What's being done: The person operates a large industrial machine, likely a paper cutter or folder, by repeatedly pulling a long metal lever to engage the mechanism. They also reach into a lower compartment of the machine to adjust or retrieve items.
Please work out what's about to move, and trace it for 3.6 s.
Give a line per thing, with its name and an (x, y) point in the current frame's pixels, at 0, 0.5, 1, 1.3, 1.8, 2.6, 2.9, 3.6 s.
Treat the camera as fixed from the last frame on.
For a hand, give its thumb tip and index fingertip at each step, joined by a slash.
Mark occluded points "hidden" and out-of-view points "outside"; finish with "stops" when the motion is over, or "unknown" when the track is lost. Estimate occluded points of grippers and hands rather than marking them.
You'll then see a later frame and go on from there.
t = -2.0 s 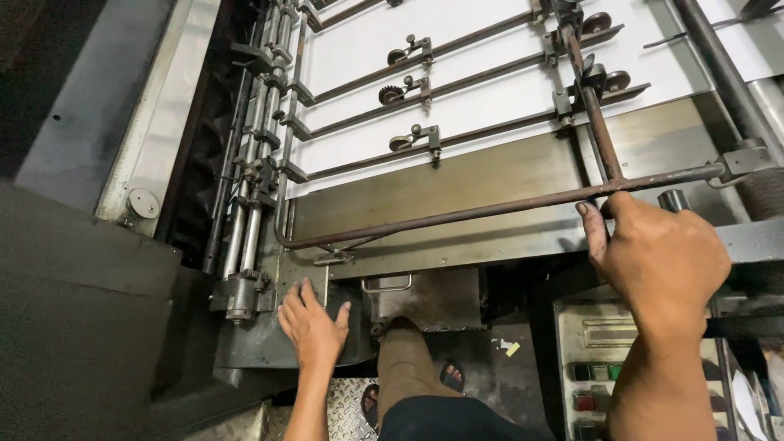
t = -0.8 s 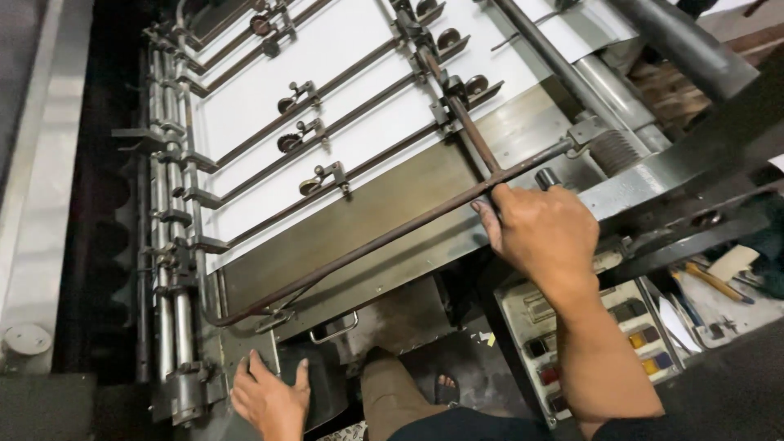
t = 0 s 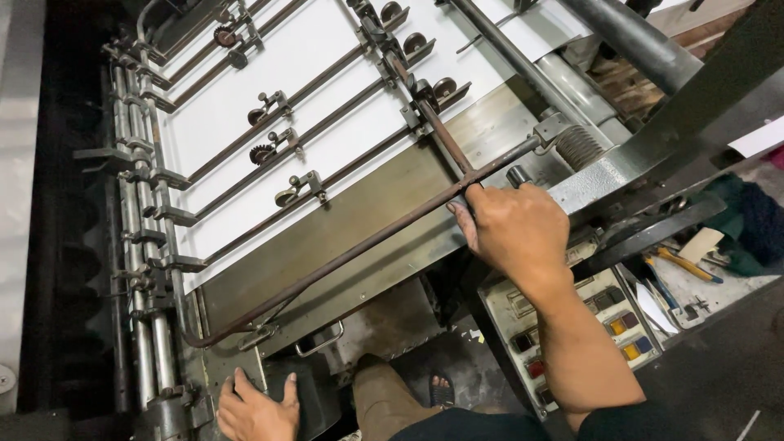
right hand: (455, 206)/(483, 210) (456, 205)/(490, 220) stops

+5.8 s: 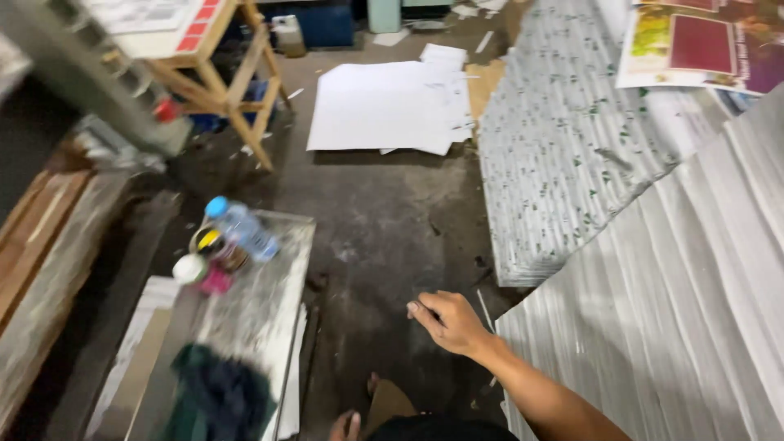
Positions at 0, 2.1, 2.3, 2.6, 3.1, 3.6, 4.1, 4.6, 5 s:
left hand: (358, 394)/(353, 391) (11, 70)/outside outside outside outside outside outside outside outside

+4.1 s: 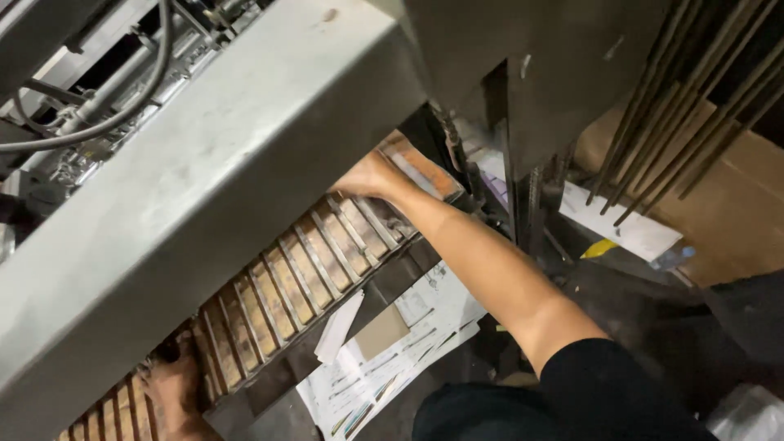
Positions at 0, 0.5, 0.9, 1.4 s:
left hand: (187, 332)/(156, 332) (182, 333)/(153, 353) (187, 333)/(158, 339) (187, 332)/(160, 339)
right hand: (316, 186)/(315, 162) (328, 151)/(332, 141) (331, 153)/(334, 144) (334, 147)/(341, 142)

